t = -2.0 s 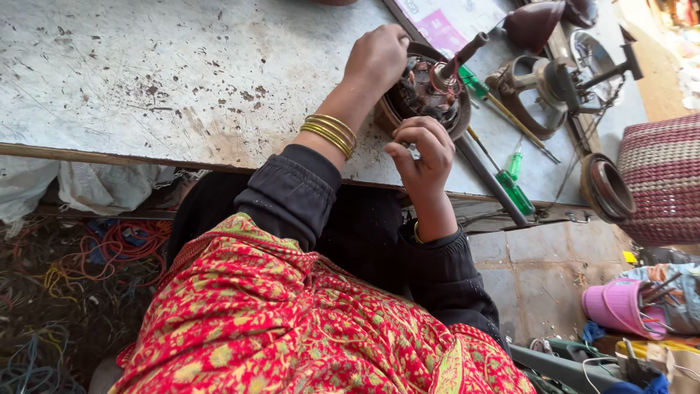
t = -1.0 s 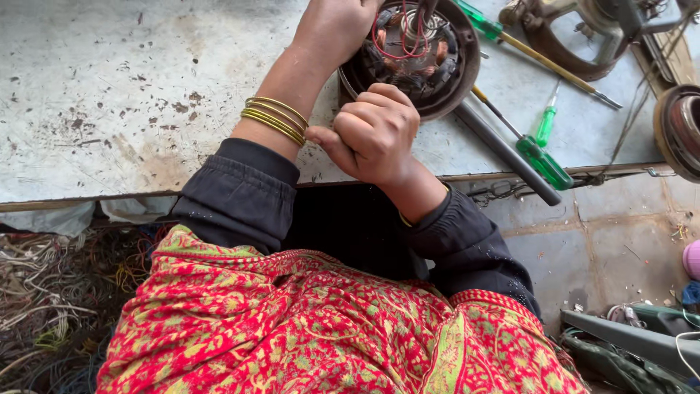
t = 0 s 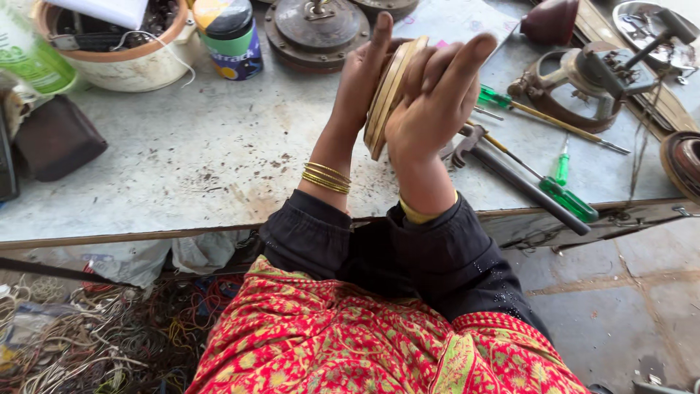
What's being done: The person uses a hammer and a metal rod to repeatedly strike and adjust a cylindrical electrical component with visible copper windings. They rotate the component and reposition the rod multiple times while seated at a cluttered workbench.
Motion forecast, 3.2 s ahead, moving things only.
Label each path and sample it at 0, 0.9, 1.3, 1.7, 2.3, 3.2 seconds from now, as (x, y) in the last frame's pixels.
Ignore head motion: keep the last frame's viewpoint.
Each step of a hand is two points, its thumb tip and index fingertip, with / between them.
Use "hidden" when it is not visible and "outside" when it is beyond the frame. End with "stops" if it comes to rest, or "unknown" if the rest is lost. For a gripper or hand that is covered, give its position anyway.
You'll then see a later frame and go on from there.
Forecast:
round fan motor with copper windings and shaft: (398, 96) (391, 102) (389, 103) (385, 94) (388, 88) (402, 80)
short metal rod: hidden hidden hidden (417, 35) (424, 45) (447, 54)
left hand: (381, 24)/(414, 48) (409, 100)/(415, 46) (411, 99)/(414, 47) (407, 70)/(390, 42) (398, 105)/(392, 48) (406, 101)/(395, 50)
right hand: (488, 58)/(438, 88) (440, 32)/(421, 46) (434, 32)/(426, 52) (429, 52)/(427, 51) (421, 60)/(428, 52) (437, 62)/(436, 54)

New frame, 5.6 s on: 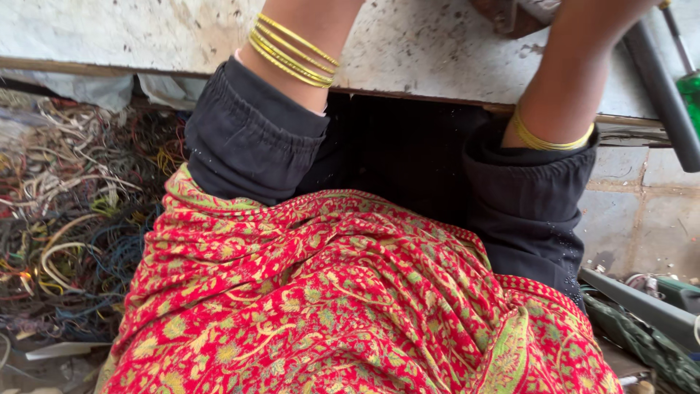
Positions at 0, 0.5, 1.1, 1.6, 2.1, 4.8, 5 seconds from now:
claw hammer with dark handle: (656, 82) (656, 82) outside (540, 89) (455, 67) hidden hidden
right hand: outside (660, 81)/(685, 51) outside (547, 146)/(587, 132) (527, 129)/(536, 88) outside (633, 20)/outside

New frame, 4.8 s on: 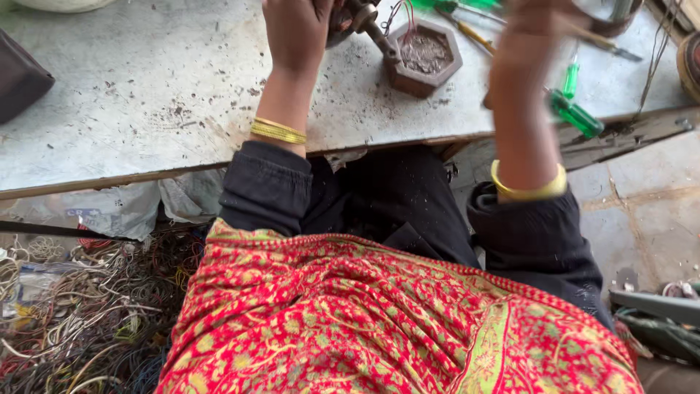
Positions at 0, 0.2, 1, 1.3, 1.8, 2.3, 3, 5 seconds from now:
round fan motor with copper windings and shaft: hidden (363, 11) (339, 7) (325, 8) (344, 6) (356, 18) (360, 7) hidden
claw hammer with dark handle: hidden hidden (447, 35) (604, 44) (488, 136) (482, 135) (648, 95) (507, 90)
right hand: (494, 14)/(490, 42) (471, 54)/(465, 26) (475, 36)/(486, 2) (577, 50)/(610, 6) (478, 176)/(502, 134) (472, 172)/(485, 140) (587, 127)/(572, 113) (504, 130)/(520, 100)

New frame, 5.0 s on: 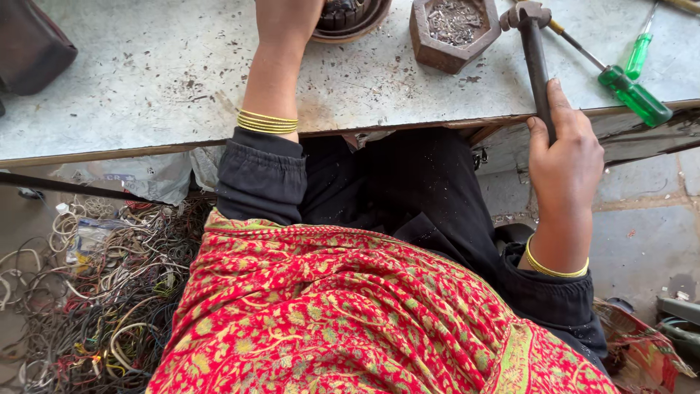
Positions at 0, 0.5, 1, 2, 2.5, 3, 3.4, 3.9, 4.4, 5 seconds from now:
round fan motor with copper windings and shaft: hidden hidden hidden hidden (311, 24) (328, 26) (333, 35) (342, 39) (348, 48) (372, 66)
claw hammer with dark handle: (537, 74) (535, 76) (532, 80) (532, 79) (532, 83) (535, 78) (535, 96) stops
short metal rod: hidden hidden hidden hidden (332, 74) (370, 71) (378, 74) (383, 73) (396, 87) (416, 98)
right hand: (534, 120)/(555, 85) (535, 121)/(556, 82) (534, 121)/(555, 82) (532, 122)/(555, 82) (531, 121)/(554, 83) (486, 123)/(525, 78) (362, 96)/(389, 38) (382, 86)/(389, 54) (372, 114)/(396, 28) (383, 108)/(415, 42)

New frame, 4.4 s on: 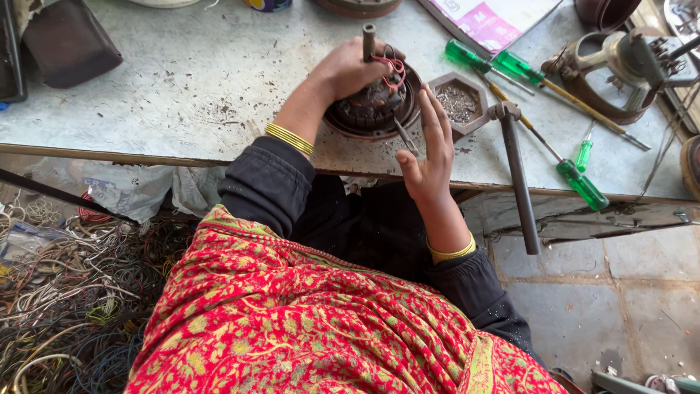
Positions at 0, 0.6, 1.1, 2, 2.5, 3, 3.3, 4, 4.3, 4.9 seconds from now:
round fan motor with copper windings and shaft: (372, 96) (389, 116) (387, 118) (387, 124) (379, 112) (376, 106) (380, 109) (395, 109) (397, 105) (388, 103)
short metal rod: (406, 137) (422, 150) hidden hidden hidden hidden hidden hidden hidden (380, 135)
left hand: (389, 68)/(397, 58) (402, 90)/(415, 73) (411, 93)/(389, 85) (405, 118)/(407, 89) (366, 85)/(388, 53) unknown
right hand: (399, 154)/(424, 91) (408, 151)/(441, 105) (402, 172)/(412, 149) (295, 201)/(321, 171) (298, 173)/(316, 161) (299, 180)/(313, 163) (300, 169)/(310, 155) (294, 179)/(319, 153) (294, 171)/(337, 165) (307, 180)/(343, 180)

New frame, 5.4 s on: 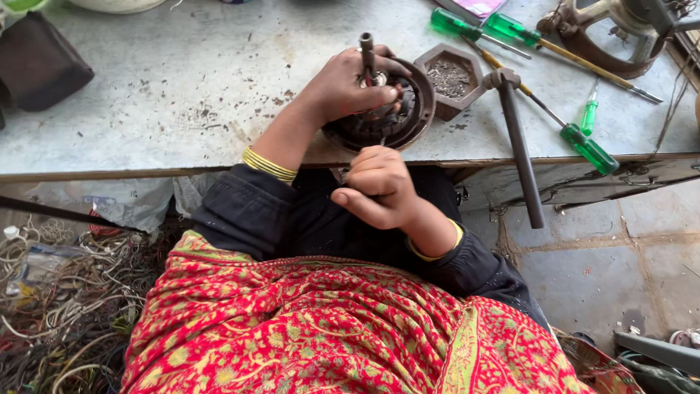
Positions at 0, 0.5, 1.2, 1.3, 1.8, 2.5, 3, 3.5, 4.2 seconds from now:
round fan motor with copper windings and shaft: (381, 105) (382, 104) (379, 100) (376, 98) (381, 113) (370, 118) (369, 127) (387, 117) (387, 113)
short metal rod: (383, 143) (387, 142) (409, 154) (408, 151) (394, 177) hidden hidden (420, 148) hidden
left hand: (391, 96)/(403, 74) (396, 83)/(396, 66) (400, 77)/(374, 59) (395, 76)/(371, 63) (399, 98)/(389, 81) (381, 116)/(392, 85) (382, 124)/(397, 98) (408, 100)/(385, 82) (402, 93)/(377, 75)
right hand: (331, 197)/(374, 197) (347, 163)/(365, 180) (394, 181)/(416, 150) (394, 180)/(418, 148) (372, 189)/(392, 156) (320, 223)/(358, 205) (318, 224)/(357, 217) (429, 154)/(429, 144) (397, 135)/(426, 107)

